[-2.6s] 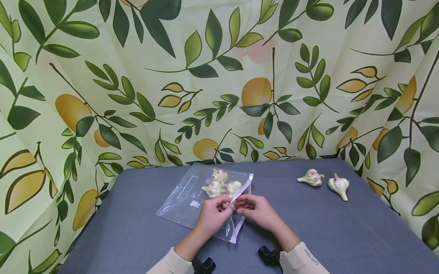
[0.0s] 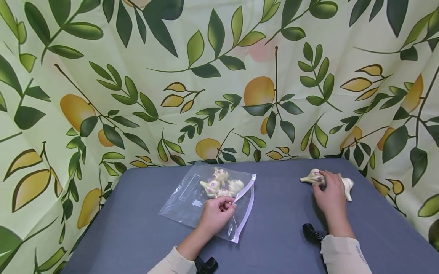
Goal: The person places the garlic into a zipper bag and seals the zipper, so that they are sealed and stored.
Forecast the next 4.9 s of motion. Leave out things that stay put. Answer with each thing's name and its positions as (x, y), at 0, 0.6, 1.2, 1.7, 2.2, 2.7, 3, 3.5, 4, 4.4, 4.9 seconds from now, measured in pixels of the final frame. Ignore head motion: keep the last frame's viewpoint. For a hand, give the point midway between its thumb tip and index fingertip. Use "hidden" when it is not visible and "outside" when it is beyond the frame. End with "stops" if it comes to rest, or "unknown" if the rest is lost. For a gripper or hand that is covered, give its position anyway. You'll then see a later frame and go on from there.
white garlic bulb: (314, 177) (309, 177) (288, 184) (285, 188) (281, 190) (277, 190) (270, 193) (261, 197) (254, 199) (249, 203) (245, 204)
right hand: (323, 179) (314, 178) (289, 182) (285, 186) (282, 191) (278, 192) (272, 196) (265, 199) (256, 203) (252, 206) (250, 204)

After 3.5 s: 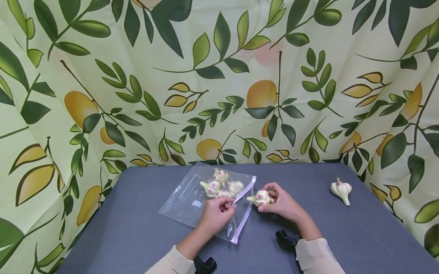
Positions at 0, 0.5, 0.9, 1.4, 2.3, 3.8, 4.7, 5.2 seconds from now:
white garlic bulb: (261, 199) (255, 201) (249, 204) (246, 205) (238, 205) (229, 192) stops
right hand: (265, 201) (256, 205) (252, 208) (250, 206) (243, 207) (275, 190) (334, 188) (333, 190)

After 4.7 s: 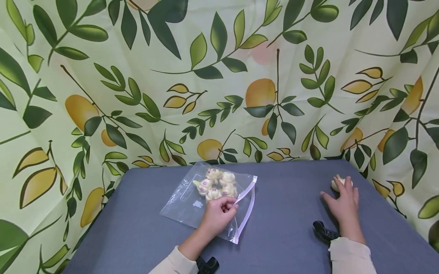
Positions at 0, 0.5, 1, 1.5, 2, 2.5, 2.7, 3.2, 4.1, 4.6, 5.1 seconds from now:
white garlic bulb: (340, 184) (334, 190) (324, 192) (319, 189) (317, 185) (312, 185) (306, 186) (283, 192) (249, 204) (244, 206) (241, 206)
right hand: (336, 186) (335, 188) (324, 191) (319, 188) (318, 186) (317, 189) (311, 186) (288, 192) (253, 204) (249, 207) (246, 210)

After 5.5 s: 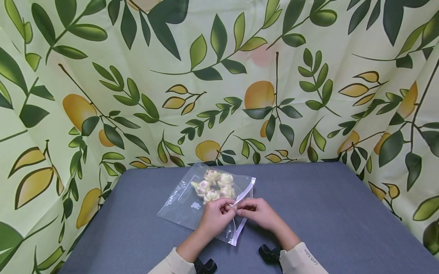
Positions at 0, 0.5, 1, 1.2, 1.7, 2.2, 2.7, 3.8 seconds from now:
white garlic bulb: (233, 208) hidden hidden hidden (219, 202) stops
left hand: (237, 209) (237, 209) (238, 210) (240, 211) (242, 218) (241, 227) (241, 234) (239, 222)
right hand: (238, 212) (237, 218) (239, 222) (244, 214) (261, 195) (249, 201) (249, 204) (254, 202)

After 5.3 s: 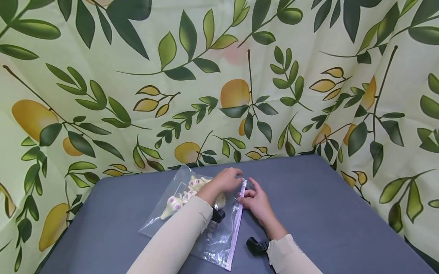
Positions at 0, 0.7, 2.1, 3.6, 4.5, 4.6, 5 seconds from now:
left hand: (246, 178) (241, 170) (250, 182) (241, 176) stops
right hand: (246, 190) (234, 208) (249, 190) (244, 199) (248, 213) (248, 215) (249, 220)

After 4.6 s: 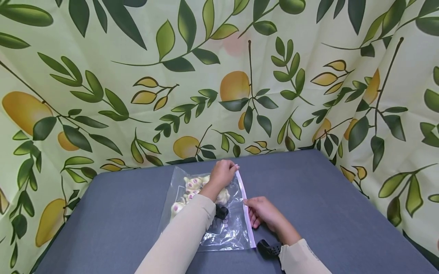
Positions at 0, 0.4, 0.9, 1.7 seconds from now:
right hand: (247, 210) (248, 215) (249, 220) (255, 243)

